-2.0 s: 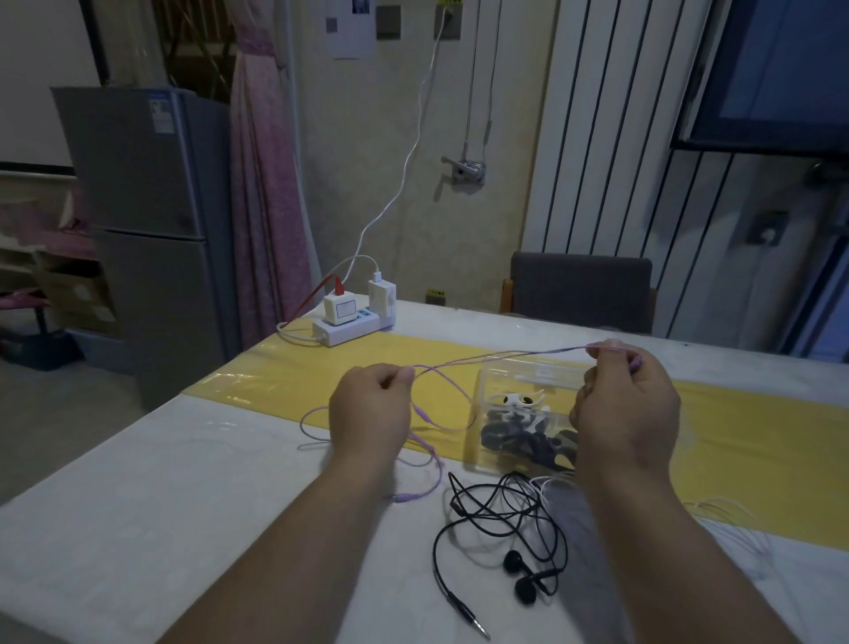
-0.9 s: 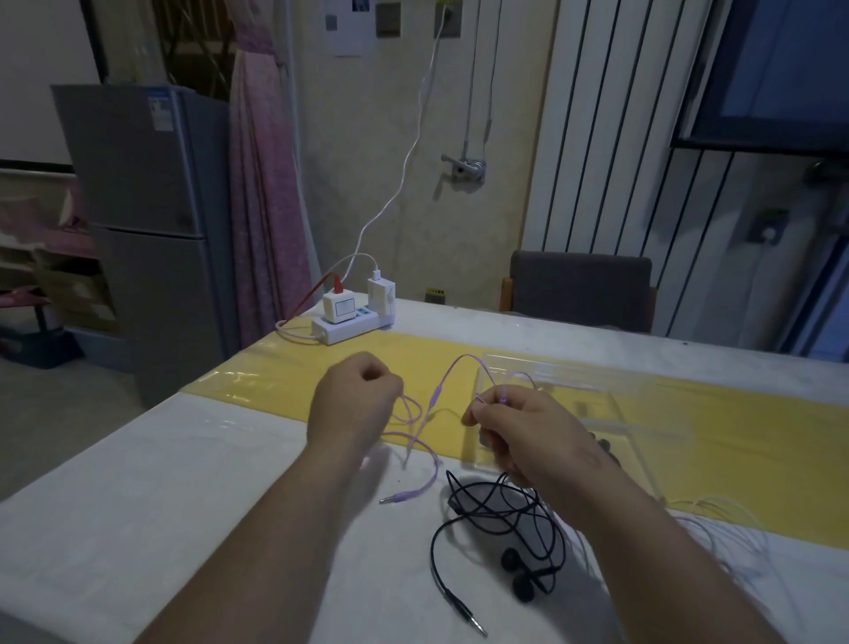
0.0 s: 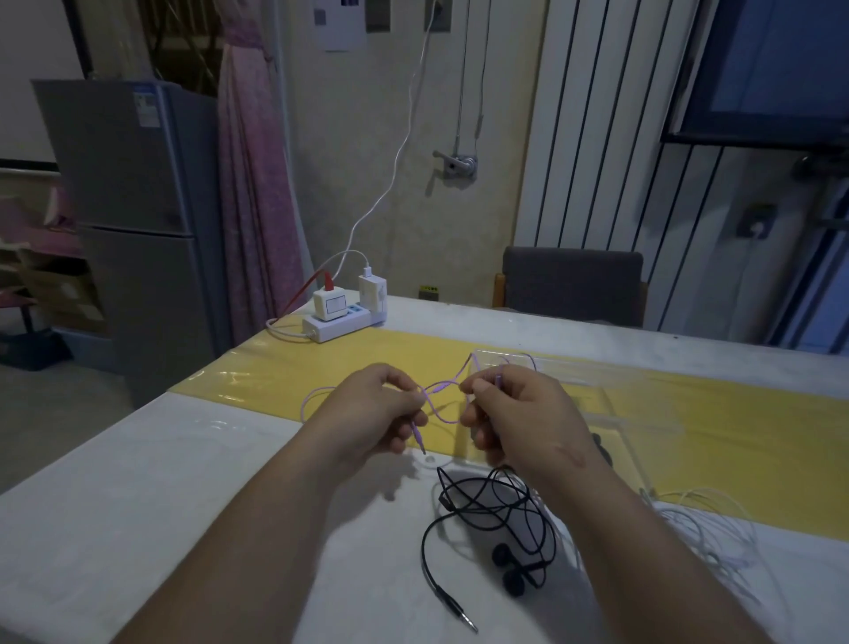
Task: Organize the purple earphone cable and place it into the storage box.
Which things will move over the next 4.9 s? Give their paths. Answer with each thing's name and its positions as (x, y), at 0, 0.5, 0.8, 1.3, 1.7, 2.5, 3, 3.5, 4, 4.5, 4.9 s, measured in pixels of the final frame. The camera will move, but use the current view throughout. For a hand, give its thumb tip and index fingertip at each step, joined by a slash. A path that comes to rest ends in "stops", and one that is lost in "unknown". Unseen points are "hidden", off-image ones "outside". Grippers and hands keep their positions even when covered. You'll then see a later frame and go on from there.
purple earphones: (440, 393) (438, 388) (459, 376) (468, 378) (468, 376) (460, 398) (455, 394) (442, 418) (426, 355) (422, 361) (419, 361)
left hand: (423, 397)/(417, 396) (402, 371)/(401, 366) (417, 379)/(437, 365) (435, 391)/(454, 376) (440, 382)/(448, 370) (441, 382)/(448, 376) (446, 392)/(449, 362) (458, 420)/(492, 357) (377, 351)/(376, 362) (389, 370)/(400, 380) (384, 363)/(391, 386)
right hand: (478, 382)/(462, 392) (483, 371)/(467, 387) (495, 381)/(474, 387) (502, 390)/(478, 379) (492, 380)/(473, 392) (482, 419)/(468, 411) (484, 361)/(466, 404) (451, 413)/(465, 460) (555, 309)/(532, 346) (546, 336)/(528, 355) (567, 346)/(574, 366)

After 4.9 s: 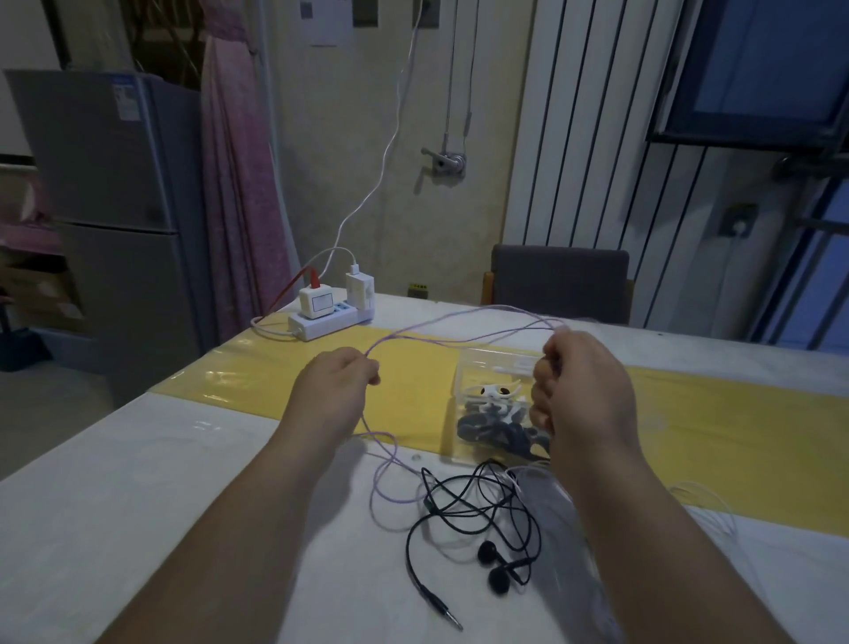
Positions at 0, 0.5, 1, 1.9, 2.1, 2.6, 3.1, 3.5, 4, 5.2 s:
purple earphones: (405, 359) (418, 375) (426, 370) (425, 370) (415, 358) (417, 346) (424, 344) (412, 367) (407, 363) (446, 426)
left hand: (370, 360)/(377, 384) (373, 346)/(376, 340) (377, 381)/(379, 377) (396, 356)/(407, 359) (383, 334)/(391, 338) (383, 326)/(385, 332) (339, 314)/(361, 339) (315, 336)/(311, 360) (301, 304)/(332, 293) (408, 347)/(413, 380)
right hand: (552, 343)/(559, 362) (505, 346)/(489, 370) (525, 341)/(517, 350) (457, 362)/(446, 380) (437, 397)/(435, 391) (472, 358)/(471, 370) (490, 354)/(493, 382) (484, 381)/(508, 413) (480, 392)/(483, 419) (479, 354)/(479, 382)

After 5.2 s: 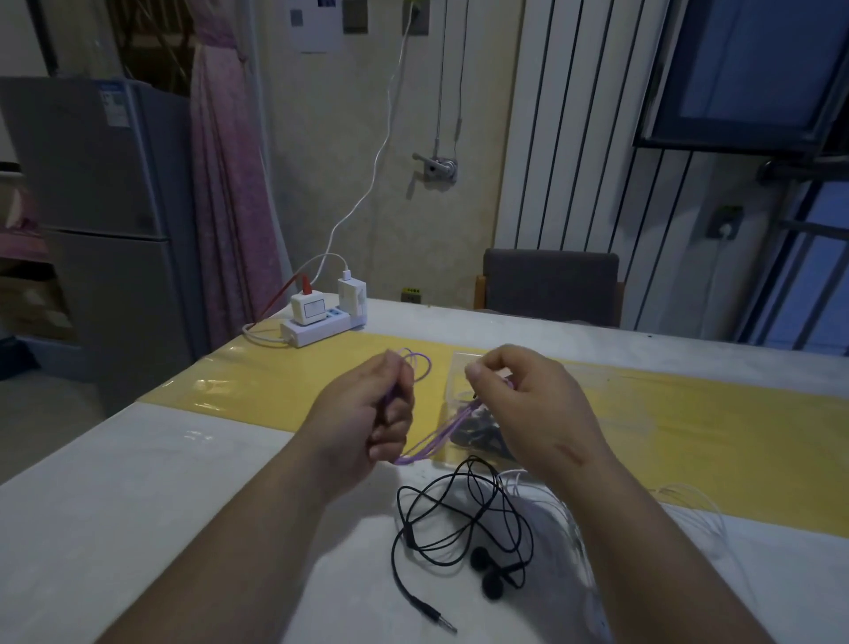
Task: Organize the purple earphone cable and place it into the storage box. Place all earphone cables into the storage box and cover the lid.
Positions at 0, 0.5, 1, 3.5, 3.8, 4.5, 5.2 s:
purple earphones: (438, 432) (443, 420) (442, 373) (405, 505) (400, 511) (419, 520) (447, 538)
tangle of white earphones: (663, 531) (663, 531) (663, 531) (663, 531) (663, 531) (663, 531) (631, 567)
left hand: (399, 352)/(404, 385) (427, 373)/(420, 420) (415, 364)/(409, 361) (415, 465)/(441, 458) (432, 454)/(444, 452) (425, 477)/(421, 479) (429, 492)/(439, 497)
right hand: (470, 359)/(470, 387) (443, 381)/(436, 385) (493, 353)/(504, 377) unknown

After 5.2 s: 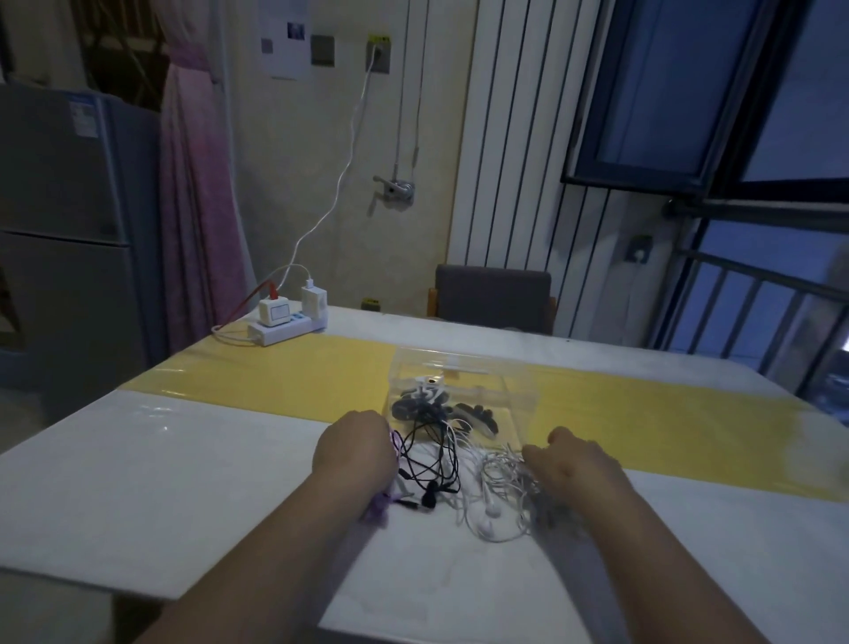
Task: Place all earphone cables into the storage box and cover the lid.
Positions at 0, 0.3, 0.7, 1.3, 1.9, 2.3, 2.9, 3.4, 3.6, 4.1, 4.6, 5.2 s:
purple earphones: (386, 485) (427, 468) (441, 485) (428, 486) (432, 460) (453, 431) (486, 283) (484, 250) (483, 249) (488, 247) (489, 233) (459, 326)
black earphones: (428, 465) (448, 465) (457, 458) (447, 452) (438, 444) (457, 424) (486, 274) (483, 242) (484, 238) (490, 230) (488, 221) (469, 323)
tangle of white earphones: (511, 489) (492, 490) (483, 484) (473, 493) (468, 480) (479, 442) (510, 302) (507, 277) (513, 275) (519, 274) (521, 267) (494, 361)
left hand: (373, 450)/(381, 455) (411, 452)/(425, 456) (438, 455)/(449, 465) (400, 456)/(428, 460) (433, 458)/(454, 418) (444, 440)/(448, 439) (470, 294)/(472, 292) (473, 267)/(479, 259) (478, 271)/(484, 262) (472, 271)/(482, 264) (474, 262)/(484, 254) (456, 343)/(453, 340)
right hand: (527, 448)/(553, 449) (491, 448)/(496, 468) (481, 428)/(488, 451) (427, 479)/(453, 458) (437, 469)/(437, 445) (465, 447)/(457, 437) (482, 296)/(479, 279) (480, 270)/(477, 247) (482, 271)/(481, 251) (498, 262)/(493, 251) (489, 254)/(488, 237) (473, 347)/(463, 337)

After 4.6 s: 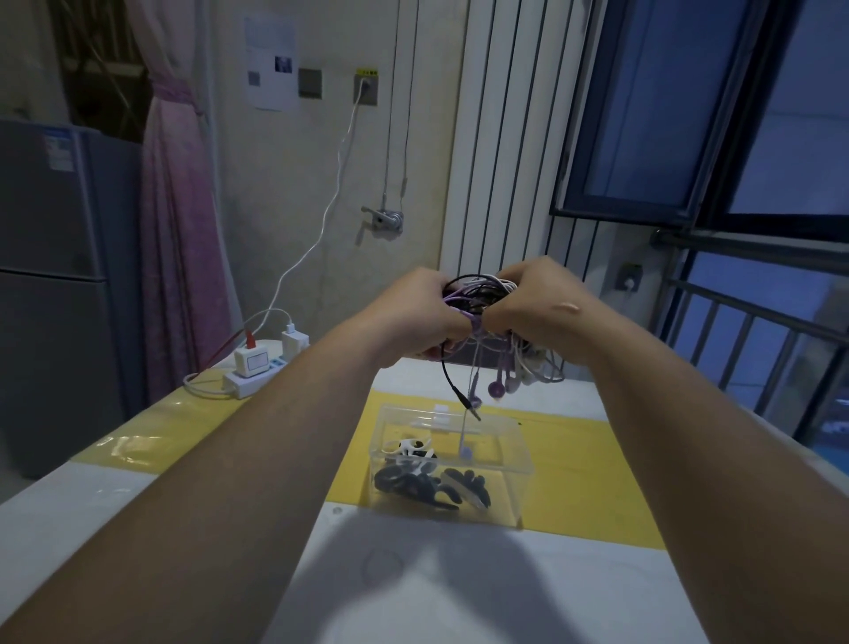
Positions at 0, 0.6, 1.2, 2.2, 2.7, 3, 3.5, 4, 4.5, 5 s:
purple earphones: (476, 316) (447, 393) (440, 451) (431, 486) stops
black earphones: (475, 297) (457, 384) (438, 440) (421, 466) stops
tangle of white earphones: (512, 340) (484, 424) (476, 456) (475, 473) stops
clear plastic storage box with hinged lid: (448, 466) (448, 466) (448, 466) (451, 471) (445, 495) (446, 491) (448, 488) (447, 487) (442, 482) (441, 480)
left hand: (461, 332)/(471, 324) (444, 407)/(440, 403) (427, 454)/(423, 451) (396, 404)/(388, 390) (369, 419)/(381, 401) (371, 419)/(368, 389) (343, 382)/(383, 387) (383, 437)/(386, 415) (380, 429)/(398, 425) (429, 474)/(400, 420)
right hand: (477, 326)/(476, 307) (462, 413)/(452, 401) (447, 438)/(444, 428) (495, 420)/(495, 411) (517, 448)/(497, 424) (511, 441)/(521, 401) (558, 403)/(521, 405) (510, 442)/(513, 433) (498, 444)/(487, 427) (458, 490)/(482, 427)

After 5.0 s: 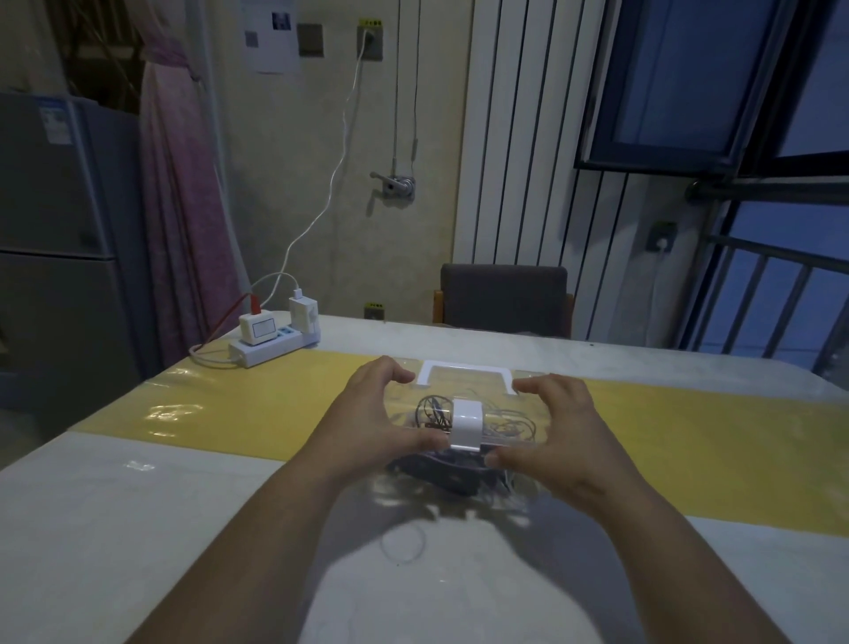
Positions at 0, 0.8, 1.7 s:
left hand: (451, 437)/(416, 378) (425, 364)/(413, 371) (388, 370)/(380, 355)
right hand: (485, 455)/(510, 385) (503, 395)/(507, 386) (540, 391)/(533, 376)

